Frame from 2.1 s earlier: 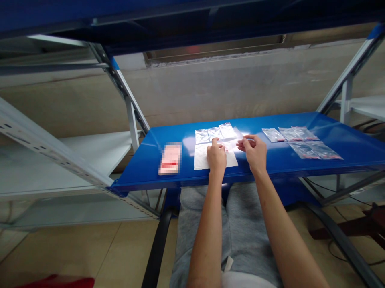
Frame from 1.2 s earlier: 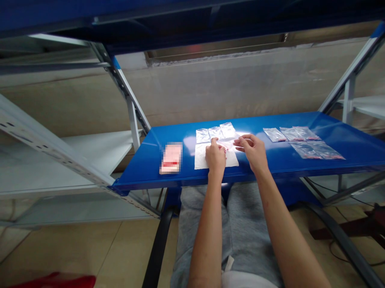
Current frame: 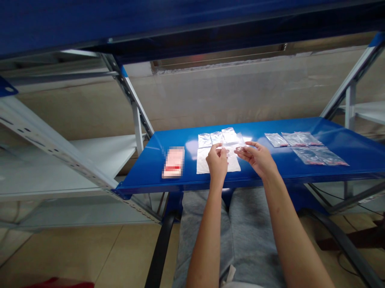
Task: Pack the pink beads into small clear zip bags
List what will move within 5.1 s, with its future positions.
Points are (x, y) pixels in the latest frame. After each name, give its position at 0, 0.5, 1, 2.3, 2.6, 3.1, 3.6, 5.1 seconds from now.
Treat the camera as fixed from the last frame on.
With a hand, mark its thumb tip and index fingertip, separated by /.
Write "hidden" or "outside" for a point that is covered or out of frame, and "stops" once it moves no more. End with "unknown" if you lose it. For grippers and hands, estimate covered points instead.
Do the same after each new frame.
small clear zip bag: (236, 147) (233, 160) (222, 138) (217, 136) stops
small clear zip bag: (276, 140) (276, 140) (276, 140) (276, 140) (276, 140) (276, 140) (276, 139) (221, 155)
left hand: (223, 148)/(223, 144) (224, 150)/(227, 148) (219, 137)/(212, 128) (205, 157)/(208, 153) (208, 161)/(213, 157) (207, 160)/(213, 156) (267, 146)/(265, 141) (224, 151)/(219, 149)
right hand: (242, 146)/(247, 143) (234, 156)/(234, 147) (227, 136)/(224, 135) (235, 153)/(233, 151) (236, 155)/(234, 151) (243, 147)/(241, 145) (271, 134)/(266, 130) (224, 150)/(223, 148)

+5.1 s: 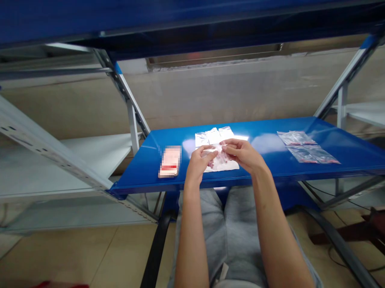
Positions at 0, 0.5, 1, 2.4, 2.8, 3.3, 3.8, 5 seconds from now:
small clear zip bag: (218, 155) (218, 154) (229, 151) (228, 152) (229, 153) (224, 154) (221, 154) (221, 152)
left hand: (220, 151)/(216, 148) (208, 144)/(206, 142) (212, 146)/(213, 143) (224, 154)/(231, 156) (221, 153)/(229, 154) (223, 151)/(226, 149) (220, 149)/(222, 149) (212, 148)/(216, 146)
right hand: (220, 149)/(220, 147) (224, 152)/(227, 156) (229, 150)/(232, 152) (222, 151)/(228, 157) (225, 154)/(230, 159) (226, 152)/(230, 158) (222, 151)/(227, 158) (226, 147)/(226, 146)

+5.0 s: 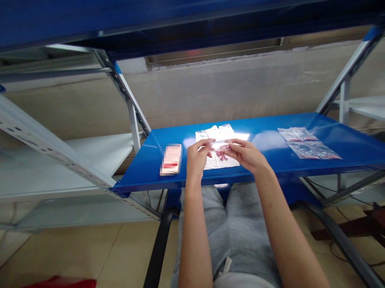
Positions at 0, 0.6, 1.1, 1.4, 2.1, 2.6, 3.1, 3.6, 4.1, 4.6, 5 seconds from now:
left hand: (212, 145)/(216, 143) (214, 144)/(212, 147) (214, 146)/(212, 146) (216, 145)/(215, 145) (214, 151)/(214, 152) (214, 152)/(215, 152) (214, 151)/(214, 151) (214, 151)/(215, 150) (215, 150)/(215, 149) (214, 149)/(216, 149) (215, 152)/(214, 148)
right hand: (226, 144)/(226, 142) (228, 144)/(229, 143) (228, 144)/(231, 146) (231, 142)/(235, 146) (230, 148)/(234, 148) (230, 147)/(235, 148) (234, 146)/(236, 149) (234, 147)/(236, 148) (229, 150)/(233, 145) stops

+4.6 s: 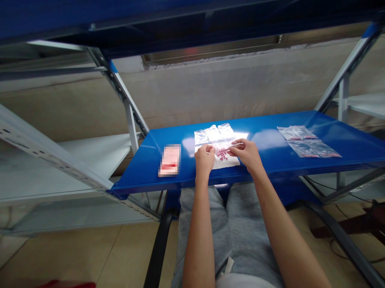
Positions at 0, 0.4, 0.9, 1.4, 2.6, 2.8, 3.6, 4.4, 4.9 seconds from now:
left hand: (213, 149)/(215, 149) (214, 152)/(213, 147) (212, 155)/(211, 147) (214, 154)/(212, 147) (216, 157)/(215, 147) (209, 154)/(208, 146) (198, 163)/(198, 158) unknown

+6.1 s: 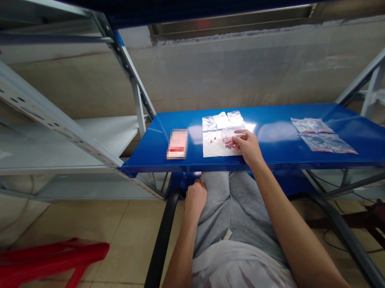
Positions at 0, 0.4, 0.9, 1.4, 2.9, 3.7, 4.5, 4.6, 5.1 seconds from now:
small clear zip bag: (230, 136) (231, 135) (231, 135) (249, 126) (245, 131) (243, 131) (243, 130) (243, 130) (238, 130)
left hand: (203, 181)/(203, 187) (216, 179)/(216, 183) (230, 181)/(233, 184) (229, 177)/(232, 178) (221, 140)/(222, 139) (221, 141)/(222, 139) (220, 143)/(221, 140) (220, 144)/(221, 140) (226, 127)/(225, 130)
right hand: (232, 138)/(234, 133) (235, 138)/(235, 133) (236, 137)/(236, 132) (244, 133)/(246, 130) (237, 135)/(242, 132) (236, 135)/(241, 132) (236, 136)/(240, 131) (236, 136)/(240, 131) (234, 134)/(237, 131)

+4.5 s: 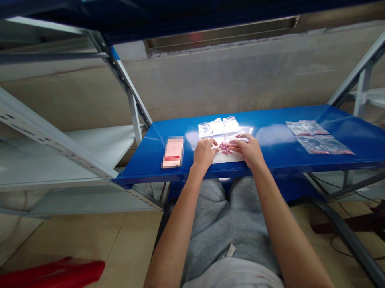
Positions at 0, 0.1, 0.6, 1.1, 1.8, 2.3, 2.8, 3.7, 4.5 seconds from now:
small clear zip bag: (239, 135) (239, 135) (234, 135) (239, 136) (223, 123) (208, 129) (212, 130) stops
small clear zip bag: (312, 145) (312, 145) (312, 145) (312, 145) (312, 145) (312, 145) (312, 145) (312, 145) (285, 144)
left hand: (217, 150)/(217, 146) (217, 151)/(217, 147) (222, 134)/(221, 136) (234, 138)/(231, 135) (220, 130)/(219, 128) (202, 131)/(200, 127) (202, 136)/(202, 134) (296, 150)/(300, 144) (282, 143)/(278, 135)
right hand: (232, 142)/(236, 137) (232, 142)/(236, 137) (229, 141)/(233, 137) (242, 132)/(244, 128) (227, 116)/(229, 121) (216, 138)/(213, 137) (233, 136)/(231, 135) (321, 146)/(322, 140) (285, 154)/(281, 152)

